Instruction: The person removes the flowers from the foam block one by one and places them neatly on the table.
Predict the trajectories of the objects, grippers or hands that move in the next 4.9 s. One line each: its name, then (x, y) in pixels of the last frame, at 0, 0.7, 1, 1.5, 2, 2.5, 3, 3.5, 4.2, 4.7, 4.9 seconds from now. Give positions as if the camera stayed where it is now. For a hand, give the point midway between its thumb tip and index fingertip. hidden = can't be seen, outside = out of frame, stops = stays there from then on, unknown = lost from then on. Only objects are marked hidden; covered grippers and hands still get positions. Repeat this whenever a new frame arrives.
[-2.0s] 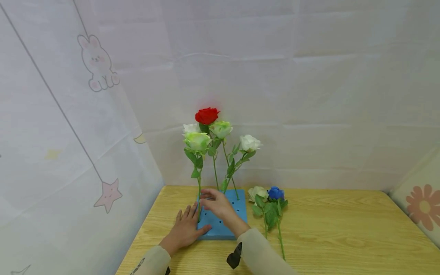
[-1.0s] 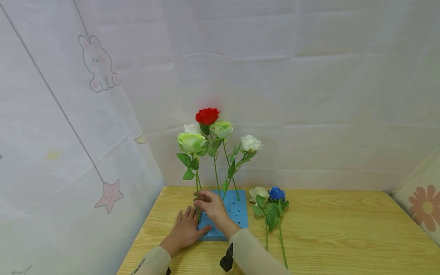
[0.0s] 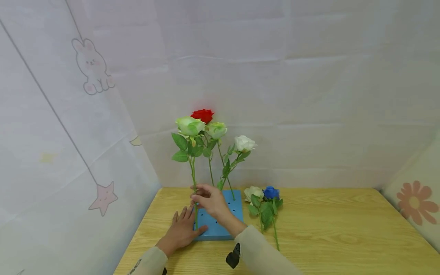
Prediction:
large pale green rose: (192, 159) (210, 159) (220, 159) (232, 160) (250, 161) (268, 165) (281, 173) (289, 180) (299, 194) (301, 201) (301, 205)
right hand: (185, 192) (203, 192) (213, 192) (226, 194) (240, 195) (259, 197) (273, 204) (283, 208) (295, 221) (298, 229) (298, 231)

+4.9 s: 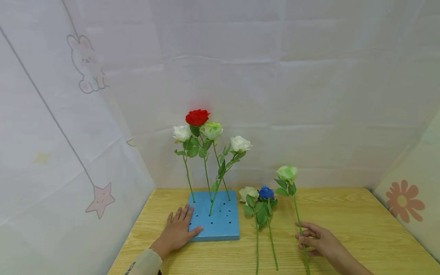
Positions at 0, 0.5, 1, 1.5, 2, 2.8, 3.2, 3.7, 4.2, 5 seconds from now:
large pale green rose: (296, 205) (295, 208) (297, 212) (295, 215) stops
right hand: (293, 231) (294, 234) (296, 238) (295, 242) (294, 242) (294, 240) (295, 236) (290, 222) (277, 213) (256, 203)

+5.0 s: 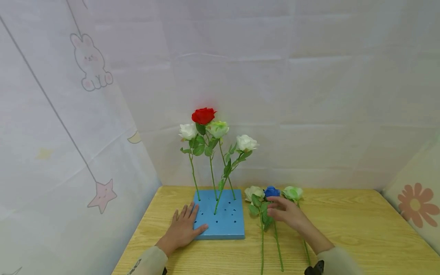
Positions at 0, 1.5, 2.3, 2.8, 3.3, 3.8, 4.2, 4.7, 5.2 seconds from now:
right hand: (261, 204) (234, 195) (226, 193) (220, 192) (216, 193) (215, 194) (212, 194) (214, 189) (216, 187)

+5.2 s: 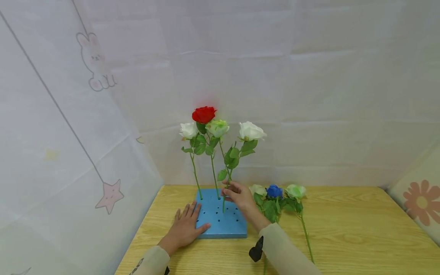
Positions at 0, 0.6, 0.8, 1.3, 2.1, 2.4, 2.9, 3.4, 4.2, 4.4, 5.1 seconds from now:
white rose with leafy stem: (235, 160) (244, 159) (249, 162) (264, 169) (293, 189) (300, 196) (313, 203) (321, 208) (327, 210) (328, 211) (330, 213)
right hand: (217, 186) (226, 189) (233, 193) (254, 204) (285, 225) (294, 232) (309, 235) (316, 241) (321, 241) (322, 241) (325, 241)

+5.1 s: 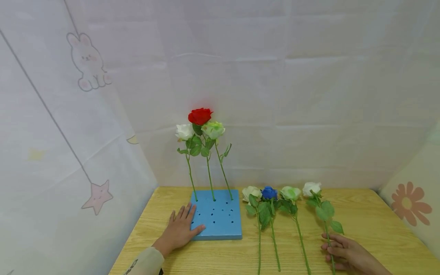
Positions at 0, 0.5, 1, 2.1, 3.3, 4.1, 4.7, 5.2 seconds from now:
right hand: (318, 241) (317, 243) (319, 244) (298, 222) (263, 199) (246, 188) (236, 182) (229, 177)

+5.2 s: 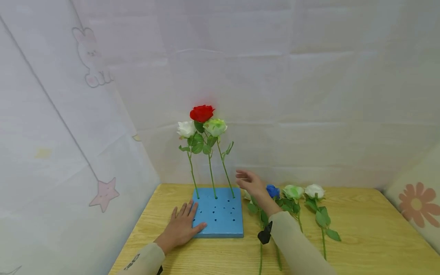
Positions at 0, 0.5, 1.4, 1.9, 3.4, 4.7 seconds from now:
yellow-green rose: (220, 151) (220, 151) (220, 152) (225, 151) (246, 142) (273, 159)
right hand: (231, 176) (223, 173) (219, 177) (221, 178) (235, 175) (264, 191)

